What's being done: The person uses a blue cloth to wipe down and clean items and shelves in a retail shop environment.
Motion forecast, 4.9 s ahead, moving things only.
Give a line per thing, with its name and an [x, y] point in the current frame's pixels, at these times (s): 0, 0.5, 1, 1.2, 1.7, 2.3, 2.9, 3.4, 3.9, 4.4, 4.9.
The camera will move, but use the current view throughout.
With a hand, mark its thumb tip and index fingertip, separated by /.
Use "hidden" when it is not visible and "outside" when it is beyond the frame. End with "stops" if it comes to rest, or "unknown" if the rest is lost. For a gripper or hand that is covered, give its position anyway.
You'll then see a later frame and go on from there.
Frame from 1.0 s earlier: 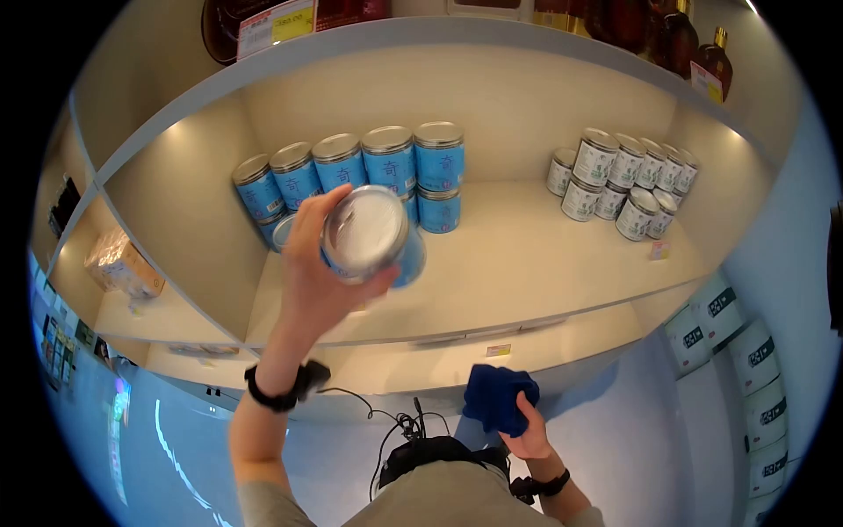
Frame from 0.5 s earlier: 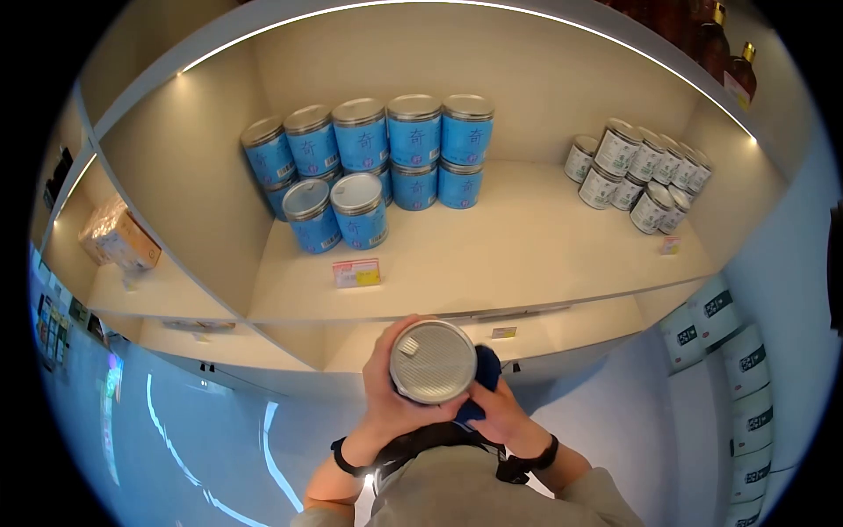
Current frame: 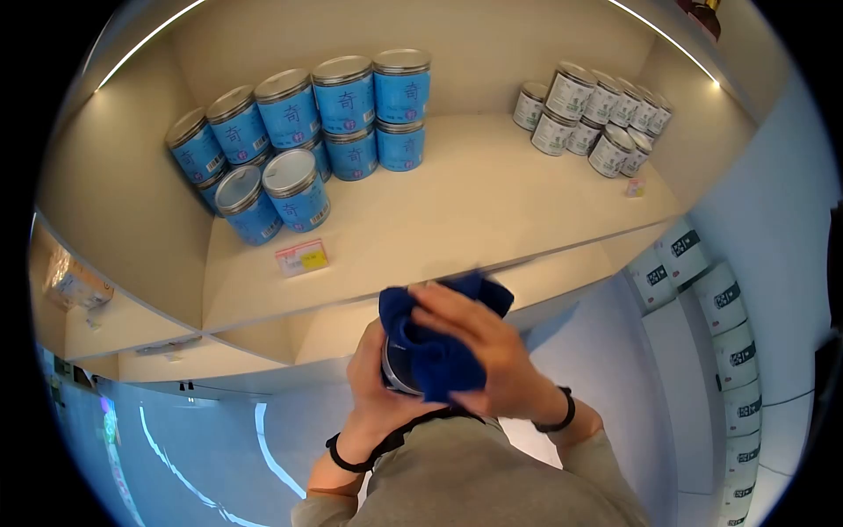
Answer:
blue can with silver lid: [406, 365] [379, 372] [374, 348] [385, 308] [367, 184] [352, 178] stops
dark blue cloth: [439, 340] [440, 339] [442, 317] [457, 327] [472, 311] [487, 320] [469, 358] [328, 382] [365, 493] [348, 451] [351, 456]
left hand: [449, 374]/[399, 306] [428, 404]/[349, 316] [428, 382]/[338, 292] [440, 341]/[339, 259] [390, 200]/[348, 133] [371, 186]/[333, 138] [455, 418]/[430, 319] [317, 362]/[313, 353] [365, 469]/[359, 469] [352, 433]/[344, 430] [357, 439]/[349, 437]
right hand: [441, 392]/[414, 323] [421, 359]/[402, 311] [434, 344]/[415, 304] [457, 323]/[431, 304] [490, 312]/[472, 290] [499, 321]/[482, 298] [476, 380]/[465, 331] [453, 389]/[451, 379] [495, 422]/[493, 431] [469, 426]/[468, 409] [478, 422]/[487, 418]

